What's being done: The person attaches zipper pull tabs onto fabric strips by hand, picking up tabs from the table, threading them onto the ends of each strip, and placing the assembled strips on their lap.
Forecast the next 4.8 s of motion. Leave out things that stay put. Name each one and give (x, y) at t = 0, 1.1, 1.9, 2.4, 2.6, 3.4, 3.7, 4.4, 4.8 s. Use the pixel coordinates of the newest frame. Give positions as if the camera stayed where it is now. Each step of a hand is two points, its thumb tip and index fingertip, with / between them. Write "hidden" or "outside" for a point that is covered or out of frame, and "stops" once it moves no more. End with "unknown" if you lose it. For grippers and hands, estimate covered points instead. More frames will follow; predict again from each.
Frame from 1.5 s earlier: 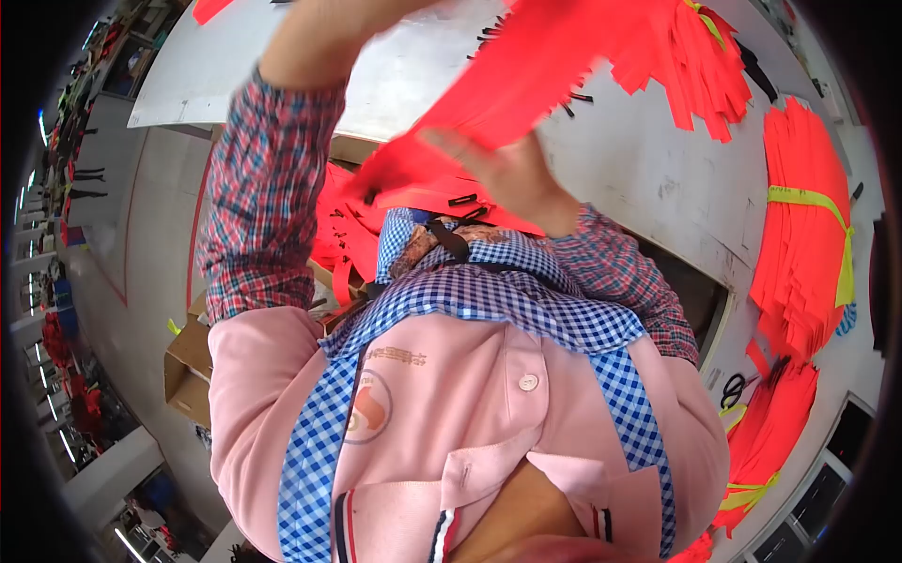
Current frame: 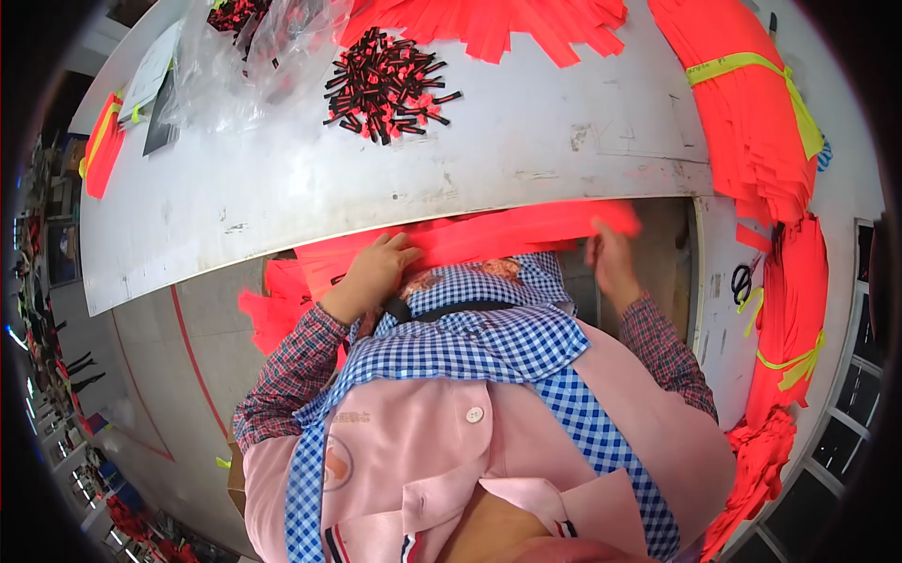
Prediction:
red fabric zipper strip: (486, 234) (425, 257) stops
red fabric zipper strip: hidden hidden outside (92, 344) (136, 293) (337, 243) (357, 251) (367, 246) (349, 230)
pile of black and red pull tabs: (385, 86) (378, 77) (364, 97) (373, 84) (379, 78) (381, 86) stops
left hand: (402, 268)/(420, 253) (438, 125)/(426, 84) (414, 16)/outside unknown
right hand: (593, 219)/(588, 233) (546, 57)/(566, 53) (494, 114)/(502, 97) (367, 132)/(355, 108) (324, 142)/(309, 124) (332, 179)/(334, 179) (353, 195)/(361, 204) (458, 118)/(461, 109) (453, 125)/(453, 118)

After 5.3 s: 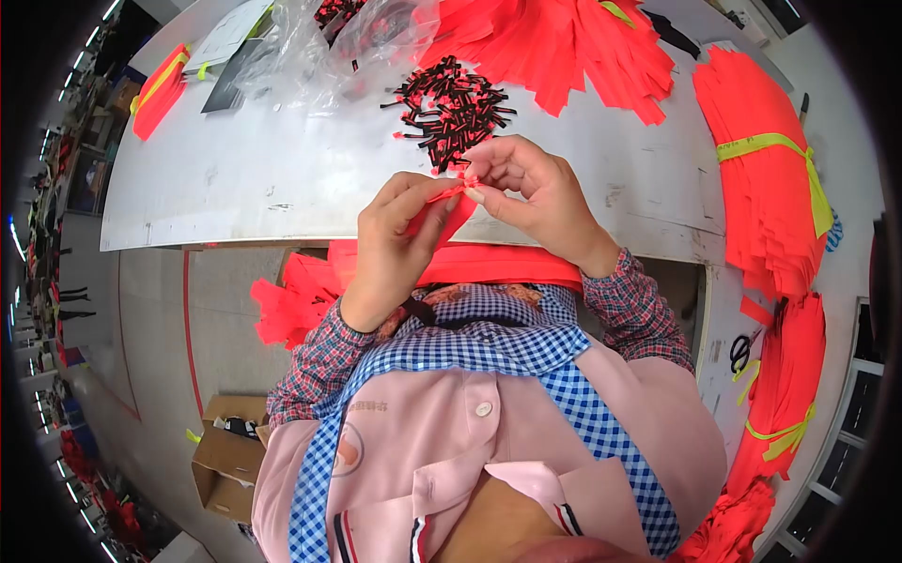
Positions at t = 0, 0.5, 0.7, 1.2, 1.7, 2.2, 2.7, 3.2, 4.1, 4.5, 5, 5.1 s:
red fabric zipper strip: (448, 221) (448, 222) (450, 228) (420, 255) (424, 266) (420, 269) (415, 269) (413, 265) (424, 276) (420, 277) (423, 262) (419, 261)
black zipper pull tab: (474, 180) (497, 191) (480, 193) (439, 220) (451, 237) (450, 243) (434, 246) (442, 254) (456, 269) (449, 266) (452, 249) (446, 251)
left hand: (447, 203)/(455, 182) (443, 205)/(451, 182) (444, 207)/(451, 184) (425, 200)/(428, 158) (438, 212)/(449, 181) (434, 222)/(442, 192) (430, 222)/(438, 191) (431, 240)/(437, 226) (439, 247)/(448, 236) (435, 242)/(445, 233) (434, 225)/(435, 208) (431, 224)/(430, 213)
right hand: (481, 194)/(470, 157) (473, 197)/(464, 153) (467, 200)/(458, 162) (463, 200)/(452, 195) (461, 203)/(455, 211) (456, 211)/(452, 218) (448, 210)/(444, 209) (443, 237)/(445, 217) (446, 258)/(453, 241) (442, 251)/(452, 235) (449, 232)/(451, 218) (442, 234)/(444, 222)

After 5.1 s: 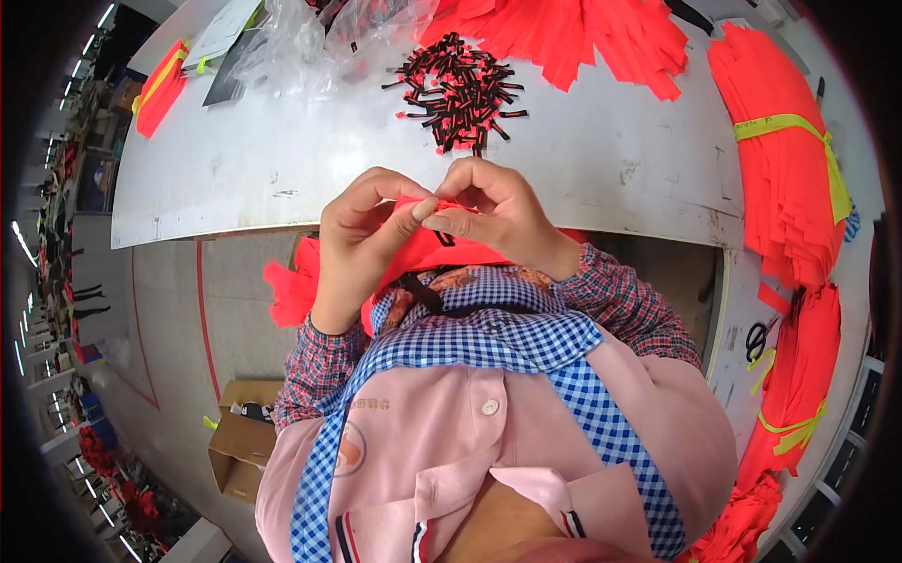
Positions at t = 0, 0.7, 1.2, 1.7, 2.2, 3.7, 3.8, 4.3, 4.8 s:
red fabric zipper strip: (416, 248) (384, 207) (354, 204) (401, 165) (413, 172) (394, 277) (411, 262) (412, 225) (412, 241)
black zipper pull tab: (444, 236) (415, 227) (392, 220) (423, 213) (454, 207) hidden hidden hidden hidden
left hand: (427, 208)/(426, 196) (364, 162)/(355, 155) (279, 129)/(282, 122) (401, 197)/(410, 157) (420, 210)/(433, 184) (405, 300)/(396, 269) (404, 286)/(395, 270) (423, 215)/(428, 198) (408, 194)/(409, 183)
right hand: (438, 218)/(441, 205) (353, 236)/(344, 201) (360, 251)/(351, 210) (404, 174)/(400, 150) (434, 160)/(412, 149) (433, 297)/(420, 262) (452, 274)/(446, 238) (427, 186)/(429, 181) (427, 198)/(415, 196)

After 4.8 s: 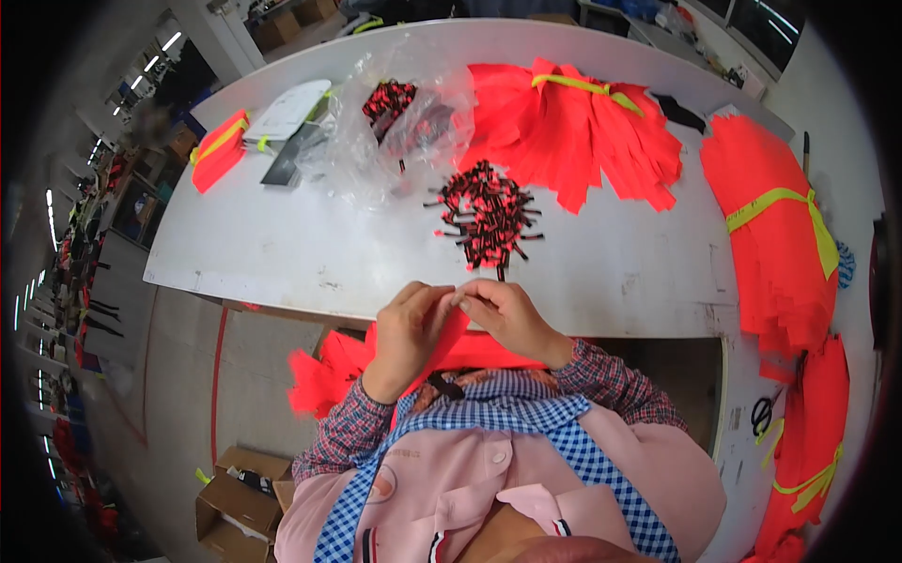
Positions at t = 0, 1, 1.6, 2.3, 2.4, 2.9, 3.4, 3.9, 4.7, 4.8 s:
red fabric zipper strip: (448, 335) (349, 312) (437, 289) (442, 304) (440, 305) (433, 314) (438, 322) (437, 332) (448, 340) (448, 341)
black zipper pull tab: hidden hidden (479, 275) (464, 292) (462, 282) (447, 304) (467, 303) (463, 321) (471, 335) (472, 337)
left hand: (449, 298)/(450, 289) (319, 280)/(319, 267) (429, 268)/(429, 249) (442, 274)/(441, 256) (443, 273)/(440, 250) (435, 279)/(443, 248) (448, 293)/(450, 258) (441, 305)/(450, 292) (454, 313)/(460, 300) (456, 313)/(461, 300)
right hand: (463, 303)/(453, 301) (438, 232)/(440, 229) (470, 238)/(453, 234) (460, 261)/(449, 250) (461, 257)/(451, 248) (462, 273)/(462, 275) (460, 278)/(455, 282) (453, 308)/(456, 291) (458, 319)/(466, 304) (459, 319)/(468, 303)

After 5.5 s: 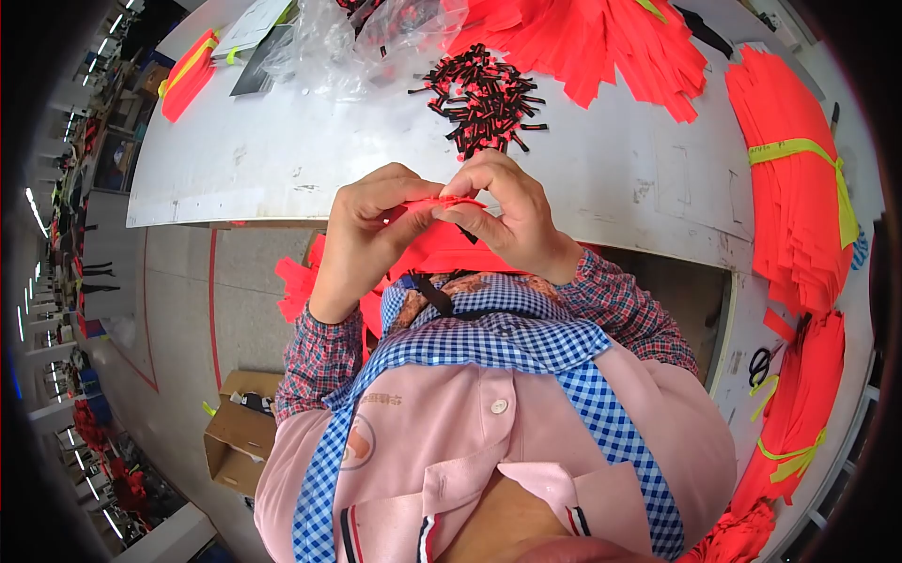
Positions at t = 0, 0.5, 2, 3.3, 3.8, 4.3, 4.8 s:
red fabric zipper strip: (431, 242) (430, 238) (444, 241) (546, 259) (487, 251) stops
red fabric zipper strip: hidden hidden hidden (604, 66) (604, 66) (594, 71) (577, 66)
black zipper pull tab: (467, 232) (462, 228) (463, 214) hidden (481, 267) stops
left hand: (437, 212)/(444, 194) (439, 211)/(444, 193) (450, 204)/(454, 200) (506, 301)/(521, 285) (448, 437)/(463, 429) (534, 212)/(556, 169) (491, 34)/(490, 16)
right hand: (442, 215)/(452, 193) (446, 211)/(453, 192) (461, 189)/(464, 187) (665, 271)/(663, 274) (587, 121)/(602, 113) (595, 108)/(601, 120) (602, 176)/(599, 166)

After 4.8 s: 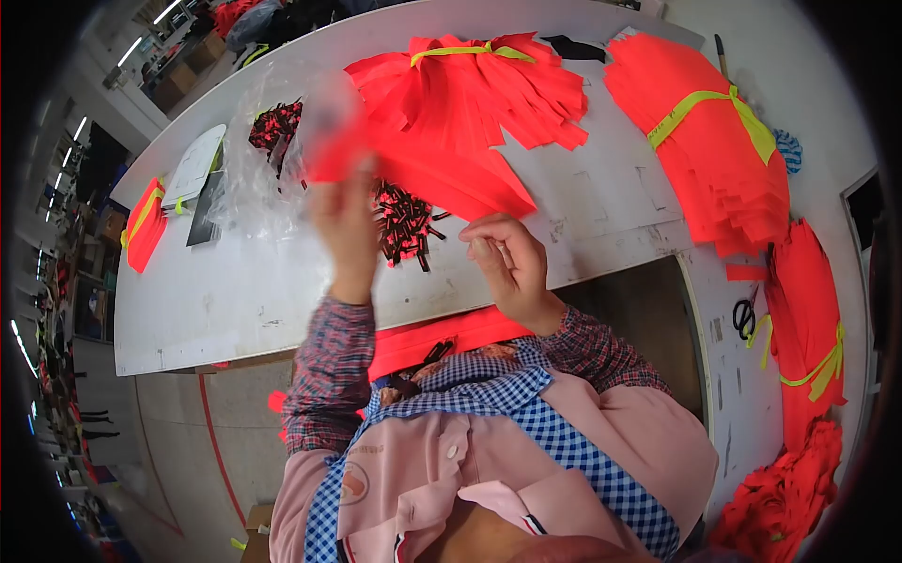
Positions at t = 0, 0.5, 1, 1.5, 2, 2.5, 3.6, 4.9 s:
red fabric zipper strip: (423, 166) (221, 378) (379, 334) (393, 329) (353, 330) (340, 335) (365, 319) (352, 333)
black zipper pull tab: hidden hidden (400, 262) (400, 262) (414, 262) (413, 257) (399, 314) (347, 298)
left hand: (352, 170)/(349, 154) (164, 347)/(148, 323) (381, 310)/(384, 289) (391, 321)/(390, 295) (352, 313)/(352, 297) (338, 308)/(334, 294) (384, 314)/(389, 291) (344, 293)/(341, 262)
right hand: (475, 244)/(471, 237) (395, 301)/(386, 267) (393, 302)/(394, 295) (400, 301)/(408, 312) (407, 267)/(409, 269) (415, 249)/(416, 245) (391, 306)/(401, 284) (379, 286)/(369, 283)

